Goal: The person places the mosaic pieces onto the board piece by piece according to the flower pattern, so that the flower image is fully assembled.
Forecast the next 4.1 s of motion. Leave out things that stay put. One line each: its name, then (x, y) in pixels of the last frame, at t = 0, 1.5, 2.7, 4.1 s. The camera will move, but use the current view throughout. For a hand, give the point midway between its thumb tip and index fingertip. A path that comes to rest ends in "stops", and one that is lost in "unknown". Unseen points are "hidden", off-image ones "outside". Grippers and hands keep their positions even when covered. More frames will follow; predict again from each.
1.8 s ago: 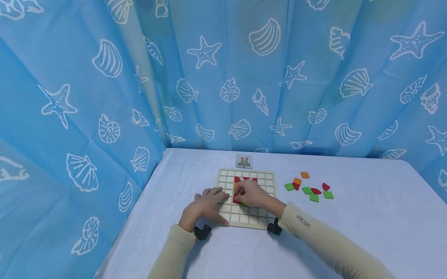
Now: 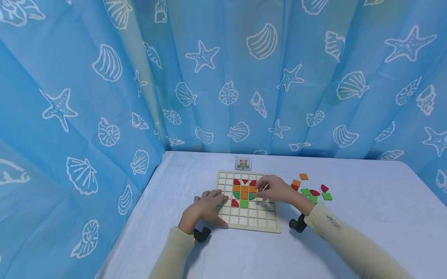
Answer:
green square tile: (327, 196) (327, 196) (325, 195) (287, 185)
right hand: (257, 190) (321, 191) (322, 194) (285, 180)

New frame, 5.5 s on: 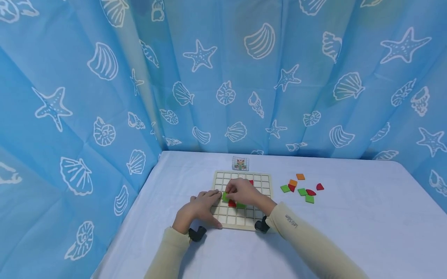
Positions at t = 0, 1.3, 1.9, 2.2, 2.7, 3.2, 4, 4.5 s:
right hand: (229, 194) (228, 200) (228, 197) (236, 197) (258, 191) (281, 187) (309, 185) (309, 190)

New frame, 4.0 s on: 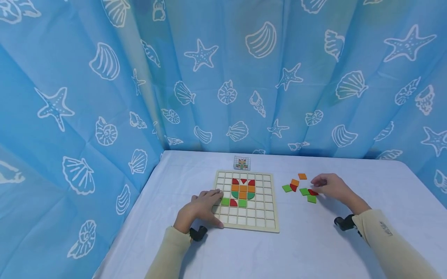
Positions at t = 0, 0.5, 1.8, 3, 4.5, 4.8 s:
red quarter-circle tile: (314, 193) (312, 191) (285, 188) (255, 197) (252, 201) (252, 203)
right hand: (311, 185) (311, 190) (282, 187) (255, 195) (253, 201) (252, 199)

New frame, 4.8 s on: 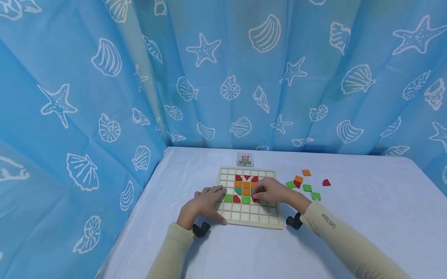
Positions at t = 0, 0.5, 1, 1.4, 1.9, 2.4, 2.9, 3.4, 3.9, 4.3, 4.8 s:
right hand: (255, 195) (255, 193) (253, 195) (255, 198) (254, 199) (256, 197) (266, 190) (280, 188) (299, 185) (311, 189) (312, 192)

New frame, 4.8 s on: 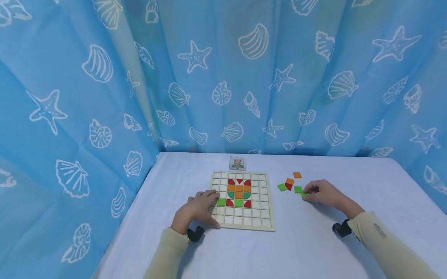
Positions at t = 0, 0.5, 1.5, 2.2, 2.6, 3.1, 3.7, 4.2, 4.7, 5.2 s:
green square tile: (306, 196) (305, 194) (305, 192) (273, 192) (261, 197) (256, 202) stops
right hand: (303, 194) (301, 192) (302, 192) (272, 189) (261, 192) (257, 198) (257, 201) (257, 201) (257, 198) (265, 199)

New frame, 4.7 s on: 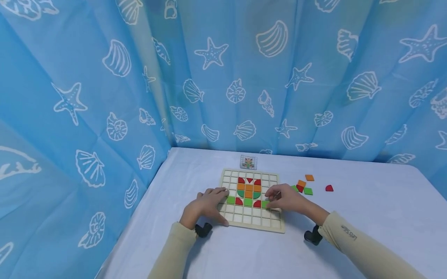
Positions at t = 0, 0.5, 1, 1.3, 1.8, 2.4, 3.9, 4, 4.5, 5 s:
green square tile: (308, 191) (308, 191) (308, 191) (308, 191) (308, 190) (308, 189) (277, 183) (273, 184) (257, 193) (248, 203)
right hand: (267, 199) (275, 200) (297, 194) (308, 188) (306, 189) (305, 188) (275, 179) (271, 179) (256, 189) (250, 199)

